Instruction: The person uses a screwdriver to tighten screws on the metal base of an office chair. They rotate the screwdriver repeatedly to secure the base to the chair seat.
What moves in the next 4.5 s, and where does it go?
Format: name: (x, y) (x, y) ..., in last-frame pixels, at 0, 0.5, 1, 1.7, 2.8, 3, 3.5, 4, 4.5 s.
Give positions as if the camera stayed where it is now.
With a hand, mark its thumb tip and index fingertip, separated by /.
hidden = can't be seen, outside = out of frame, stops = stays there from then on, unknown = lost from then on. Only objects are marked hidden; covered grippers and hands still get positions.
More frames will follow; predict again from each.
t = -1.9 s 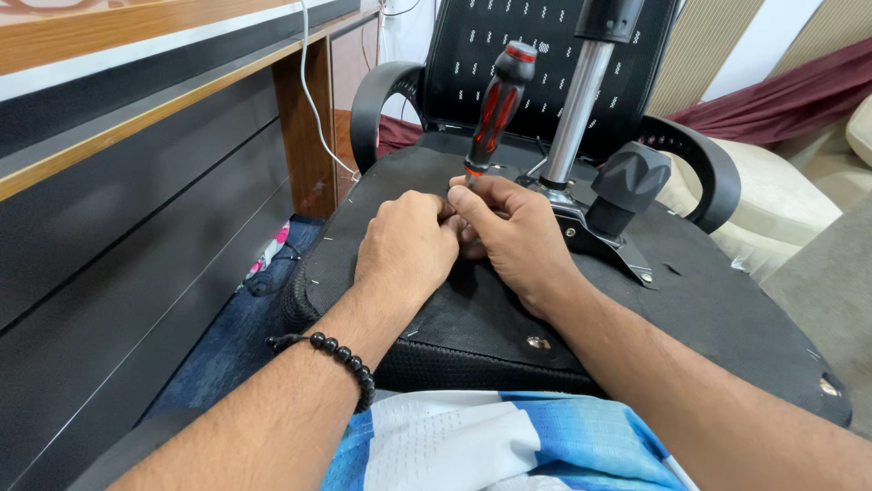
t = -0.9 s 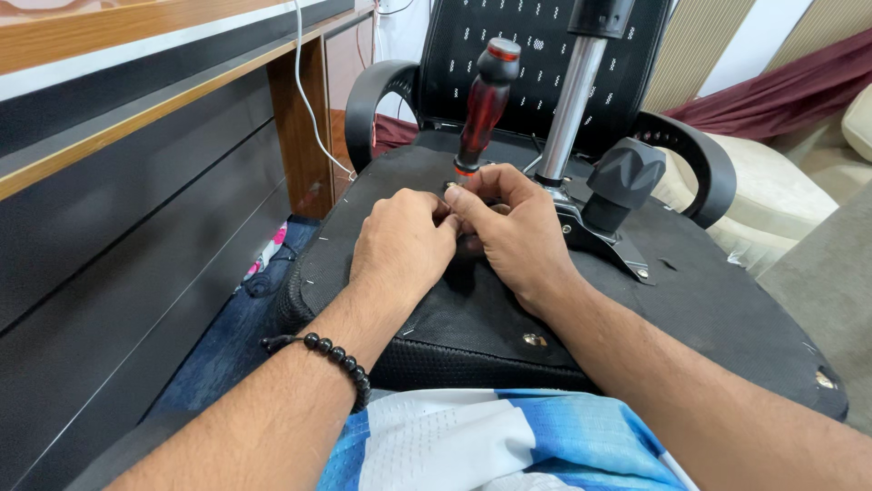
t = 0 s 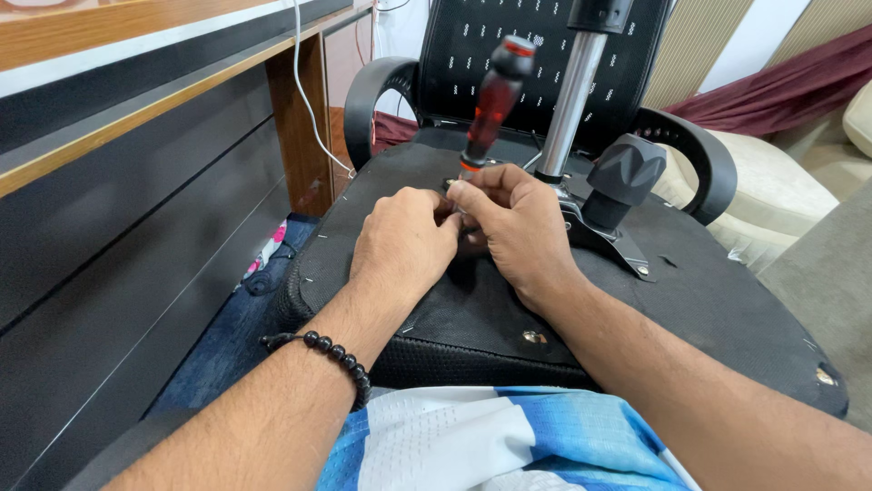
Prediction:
red and black screwdriver: (481, 138) (469, 139) (471, 142) (477, 139) (482, 144) (482, 142) (502, 159) (496, 153) (486, 144)
right hand: (460, 192)/(459, 191) (453, 193)/(444, 191) (456, 195)/(440, 191) (457, 192)/(447, 189) (454, 194)/(441, 195) (450, 193)/(447, 210) (456, 202)/(448, 197) (457, 199)/(455, 207) (455, 195)/(456, 202)

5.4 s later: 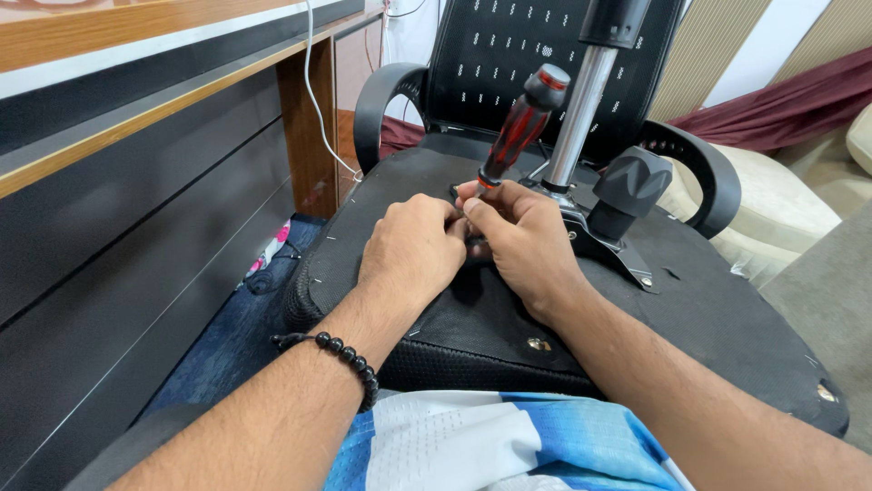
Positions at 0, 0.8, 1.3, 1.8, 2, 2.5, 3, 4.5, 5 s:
red and black screwdriver: (501, 155) (512, 160) (495, 151) (496, 152) (502, 159) (502, 158) (485, 156) (487, 143) (493, 148)

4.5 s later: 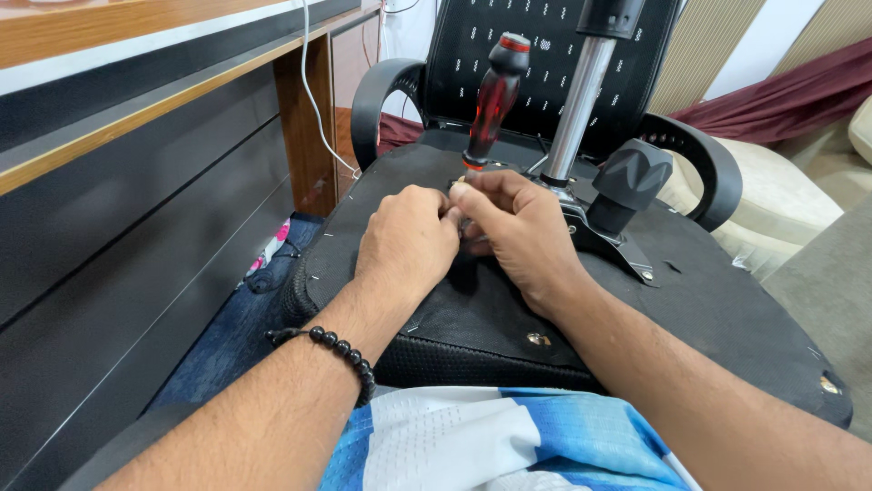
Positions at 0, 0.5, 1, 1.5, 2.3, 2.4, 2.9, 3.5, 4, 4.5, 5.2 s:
red and black screwdriver: (482, 136) (489, 141) (498, 143) (504, 148) (485, 148) (486, 148) (468, 145) (481, 143) (504, 147) (493, 143) (494, 140)
right hand: (461, 193)/(454, 193) (466, 187)/(448, 185) (469, 190)/(464, 184) (466, 191)/(478, 190) (461, 196)/(470, 195) (458, 192)/(457, 200) (458, 194)/(450, 199) (457, 194)/(451, 201) (469, 190)/(463, 202) (463, 191)/(453, 193) (471, 190)/(458, 189)

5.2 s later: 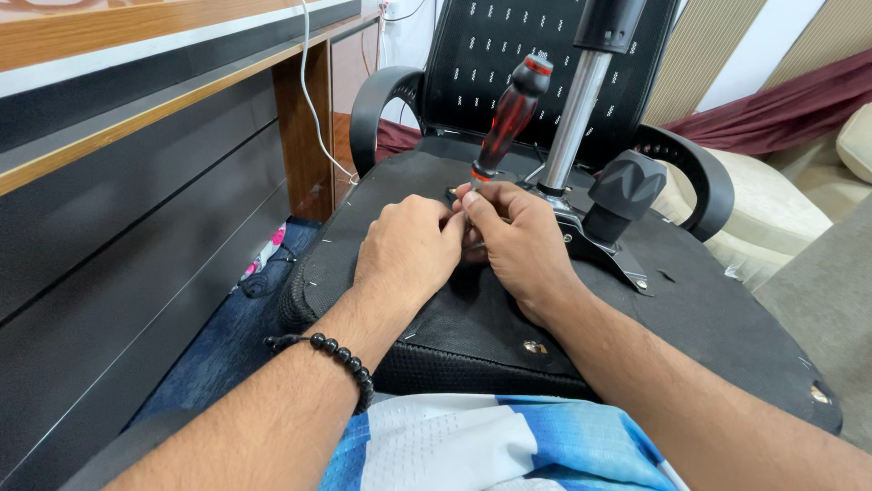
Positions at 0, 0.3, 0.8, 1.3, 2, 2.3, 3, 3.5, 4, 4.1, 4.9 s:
red and black screwdriver: (493, 150) (495, 153) (489, 151) (486, 154) (485, 153) (479, 153) (485, 159) (468, 153) (477, 153) (474, 154) (494, 157)
right hand: (470, 199)/(457, 197) (463, 205)/(455, 199) (462, 203)/(452, 195) (458, 198)/(452, 210) (461, 201)/(454, 211) (465, 201)/(449, 195) (457, 203)/(460, 215) (457, 201)/(458, 209) (455, 203)/(447, 202) (458, 201)/(446, 201) (457, 201)/(450, 190)

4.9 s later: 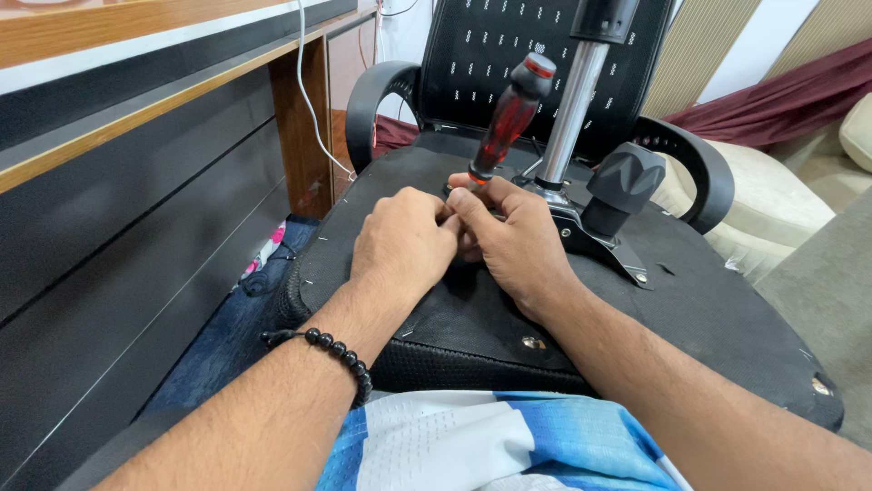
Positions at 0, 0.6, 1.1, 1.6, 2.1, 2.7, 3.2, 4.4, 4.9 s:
red and black screwdriver: (490, 151) (461, 164) (476, 146) (480, 153) (481, 156) (511, 184) (525, 174) (605, 195) (589, 228)
left hand: (461, 217)/(452, 232) (445, 220)/(439, 222) (451, 214)/(438, 223) (453, 217)/(443, 227) (454, 216)/(450, 228) (463, 228)/(449, 236) (468, 230)/(458, 232) (490, 249)/(467, 229) (514, 270)/(511, 229)
right hand: (453, 196)/(447, 185) (444, 208)/(431, 207) (451, 202)/(456, 200) (450, 203)/(459, 212) (454, 205)/(439, 206) (446, 204)/(450, 209) (477, 168)/(517, 166) (596, 169)/(582, 184) (560, 221)/(568, 221)

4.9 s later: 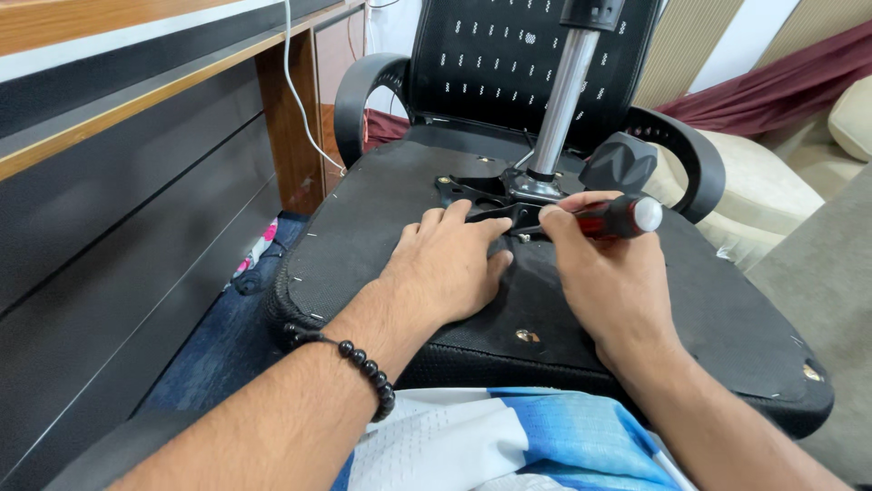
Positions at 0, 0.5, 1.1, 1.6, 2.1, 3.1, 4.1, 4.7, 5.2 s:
red and black screwdriver: (579, 221) (584, 241) (594, 277) (770, 210) (733, 227) (641, 268) (636, 277) (619, 280) (617, 279)
left hand: (505, 264)/(501, 223) (503, 254)/(475, 250) (508, 257)/(489, 234) (508, 258)/(490, 235) (504, 238)/(484, 217) (577, 281)/(579, 256) (600, 314)/(573, 304) (599, 303)/(579, 311) (593, 296)/(562, 312)
right hand: (550, 214)/(558, 213) (545, 228)/(564, 234) (594, 301)/(609, 273) (848, 183)/(809, 206) (789, 216)/(805, 210) (649, 291)/(697, 270) (644, 285)/(648, 301) (640, 298)/(637, 280) (620, 315)/(632, 280)

